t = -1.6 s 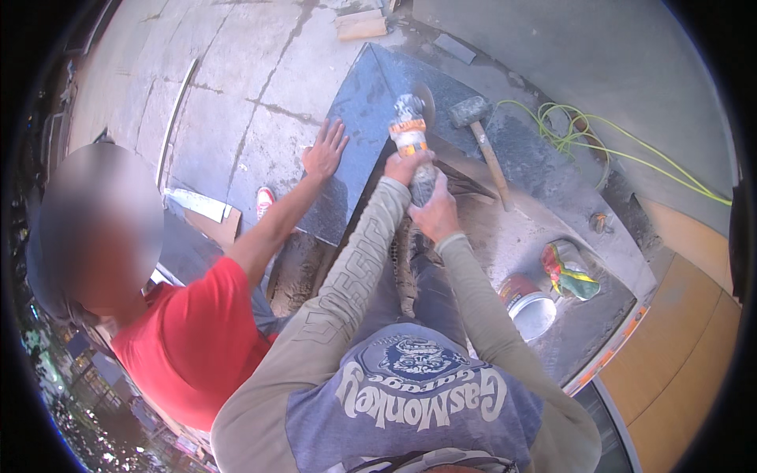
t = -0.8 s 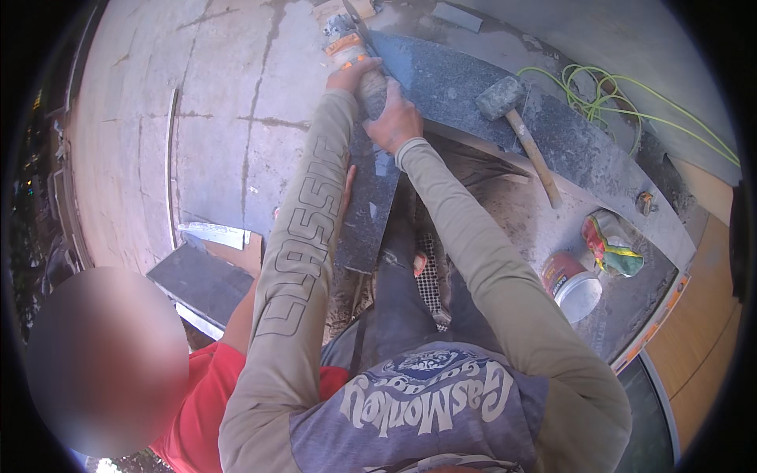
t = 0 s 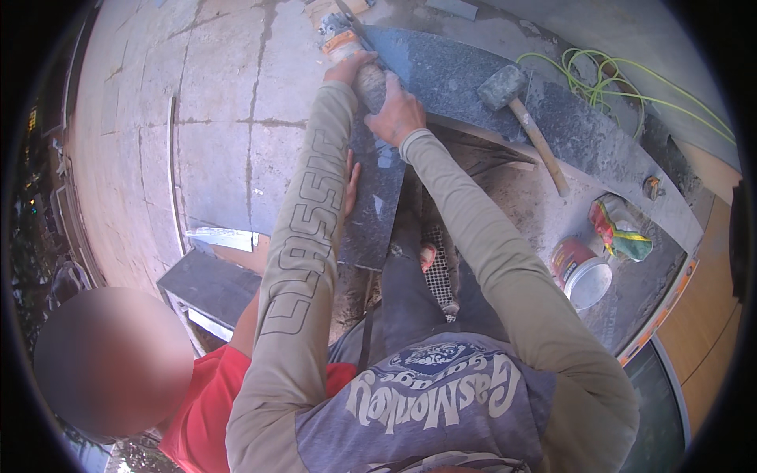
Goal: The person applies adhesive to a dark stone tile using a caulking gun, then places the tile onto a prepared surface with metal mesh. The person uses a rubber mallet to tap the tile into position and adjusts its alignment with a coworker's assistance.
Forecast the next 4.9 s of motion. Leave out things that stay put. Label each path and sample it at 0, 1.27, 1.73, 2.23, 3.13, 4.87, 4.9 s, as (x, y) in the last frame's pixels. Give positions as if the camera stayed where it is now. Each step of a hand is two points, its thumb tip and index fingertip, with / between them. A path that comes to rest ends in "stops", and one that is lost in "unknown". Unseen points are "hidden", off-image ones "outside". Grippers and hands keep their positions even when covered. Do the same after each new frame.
orange and grey angle grinder: (349, 52) (354, 69) (355, 68) (361, 75) (373, 88) (389, 120) (389, 120)
left hand: (368, 54)/(366, 62) (378, 69)/(374, 72) (380, 69)/(378, 72) (383, 78)/(379, 83) (393, 93)/(387, 96) (408, 121)/(404, 123) (409, 121)/(405, 123)

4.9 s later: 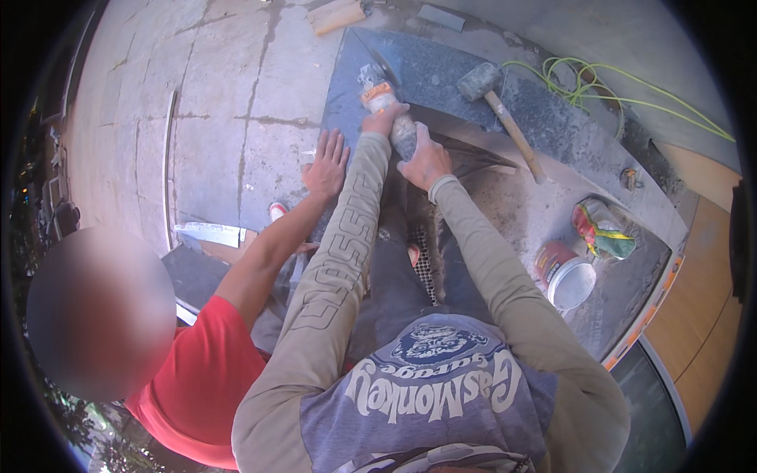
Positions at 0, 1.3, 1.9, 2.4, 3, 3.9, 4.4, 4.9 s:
orange and grey angle grinder: (383, 102) (388, 109) (390, 116) (453, 191) (553, 259) (576, 250) (575, 233) (569, 213)
left hand: (401, 104)/(397, 108) (343, 131)/(356, 120) (401, 114)/(396, 117) (476, 202)/(466, 201) (549, 263)/(544, 253) (562, 261)/(552, 258) (576, 240)/(569, 236) (567, 219)/(562, 219)
right hand: (405, 159)/(421, 123) (410, 169)/(425, 132) (410, 175)/(426, 138) (463, 257)/(486, 221) (533, 314)/(551, 293) (568, 279)/(571, 282) (538, 296)/(531, 292) (546, 290)/(541, 287)

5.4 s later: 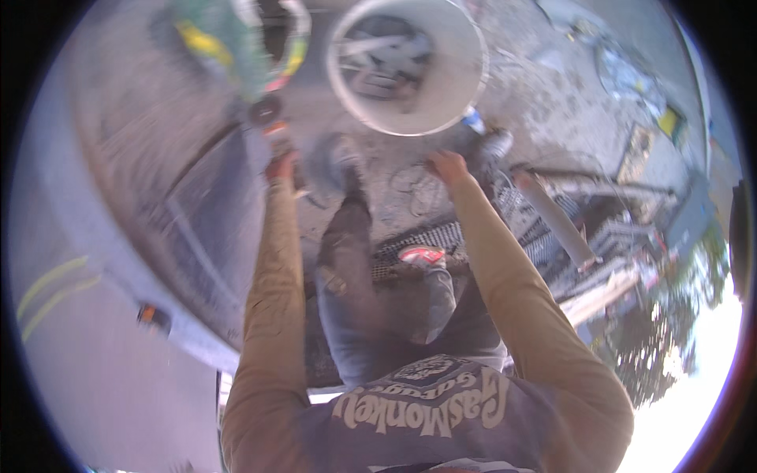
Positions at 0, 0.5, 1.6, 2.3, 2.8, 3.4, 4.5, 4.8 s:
orange and grey angle grinder: (278, 142) (266, 153) (279, 160) (288, 155) (291, 157) (283, 119) (284, 109) (281, 102)
blue and white power connector: (473, 118) (470, 114) (499, 139) (493, 129) (537, 133) (463, 151) (470, 129) (470, 129)
left hand: (296, 150)/(287, 159) (283, 157)/(273, 162) (295, 167)/(285, 172) (304, 165)/(294, 165) (311, 166)/(297, 172) (303, 122)/(292, 126) (305, 126)/(293, 141) (383, 240)/(381, 240)
right hand: (429, 152)/(426, 152) (440, 99)/(430, 101) (499, 157)/(495, 167) (500, 143)/(498, 151) (537, 143)/(527, 143) (468, 163)/(465, 161) (513, 167)/(508, 162) (550, 159)/(547, 152)

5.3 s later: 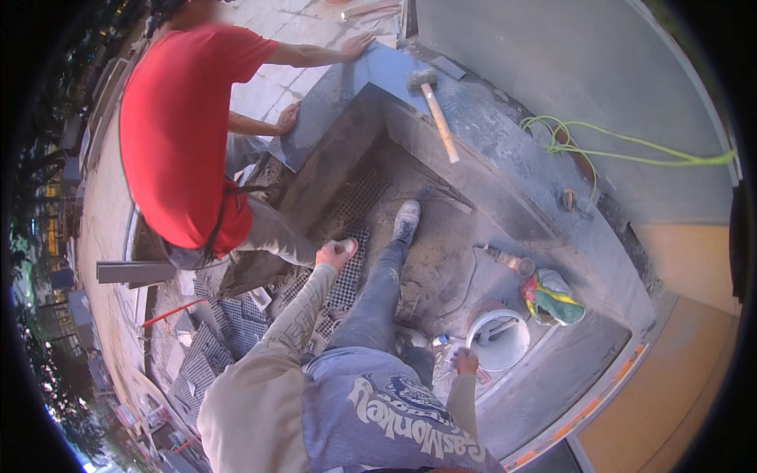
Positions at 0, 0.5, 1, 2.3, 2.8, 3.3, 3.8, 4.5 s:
rubber mallet with wooden handle: (431, 101) (427, 89) (387, 64) (362, 46) stops
left hand: (347, 251)/(342, 248) (356, 93)/(345, 79) (364, 79)/(337, 66) (365, 81)/(337, 67) (371, 77)/(338, 63) (368, 76)/(340, 63) (294, 164)/(287, 181) (344, 83)/(319, 79)
right hand: (459, 347)/(459, 347) (434, 120)/(446, 110) (390, 82)/(399, 79) (375, 59)/(382, 54) (375, 56)/(381, 51) (380, 60)/(384, 54) (366, 55)/(377, 54) (369, 50)/(383, 54)

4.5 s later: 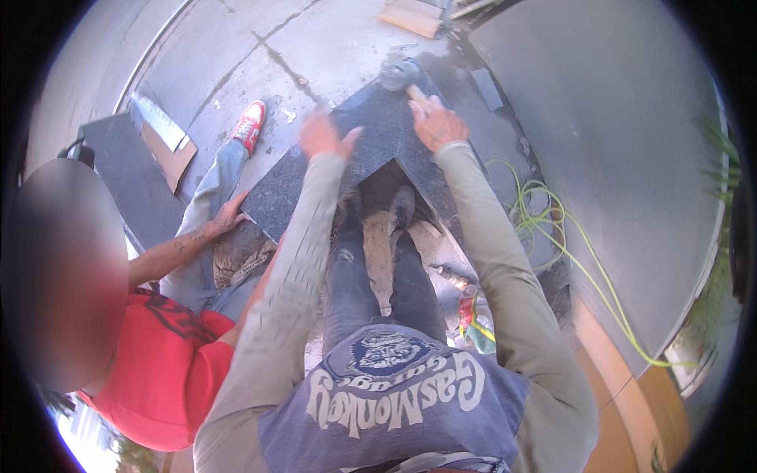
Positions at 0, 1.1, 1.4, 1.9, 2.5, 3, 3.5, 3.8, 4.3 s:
rubber mallet with wooden handle: (412, 90) (415, 86) (428, 83) (429, 82) (431, 83) (431, 86) (454, 73) (405, 94) (415, 91)
left hand: (358, 135)/(320, 109) (397, 125)/(364, 85) (350, 127)/(320, 116) (255, 208)/(265, 223) (249, 201)/(267, 209) (250, 201)/(270, 204) (251, 204)/(267, 205) (247, 200)/(264, 203) (250, 195)/(267, 201)
right hand: (416, 105)/(431, 108) (415, 94)/(425, 101) (420, 95)/(437, 96) (422, 93)/(432, 99) (423, 94)/(433, 99) (426, 95)/(433, 105) (446, 85)/(456, 97) (410, 106)/(427, 111) (419, 106)/(433, 110)

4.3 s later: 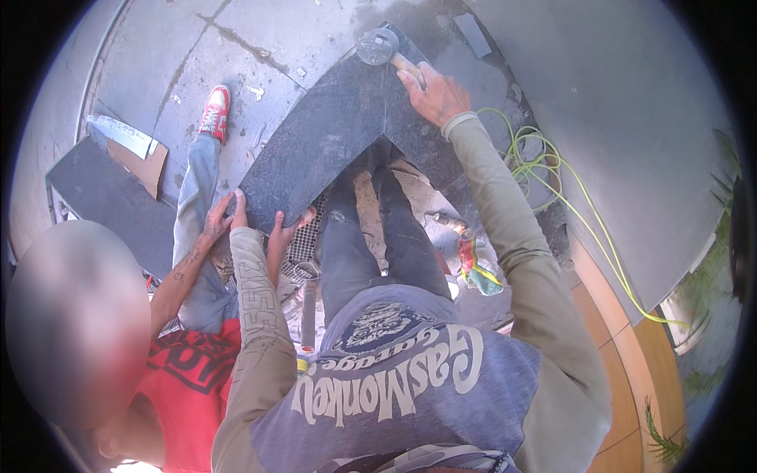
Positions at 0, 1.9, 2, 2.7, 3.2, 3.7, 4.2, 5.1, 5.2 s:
rubber mallet with wooden handle: (396, 59) (465, 173) (465, 173) (465, 173) (465, 173) (465, 173) (465, 173) (465, 173) hidden
dark stone tile: (313, 142) (320, 148) (320, 148) (316, 141) (315, 141) (300, 164) (315, 148) (322, 136) (315, 139)
right hand: (403, 78)/(419, 78) (386, 124)/(375, 120) (386, 123)/(375, 120) (386, 118)/(376, 116) (391, 116)/(377, 114) (394, 116)/(379, 114) (392, 118)/(380, 115) (393, 107)/(400, 112) (393, 66)/(408, 64)

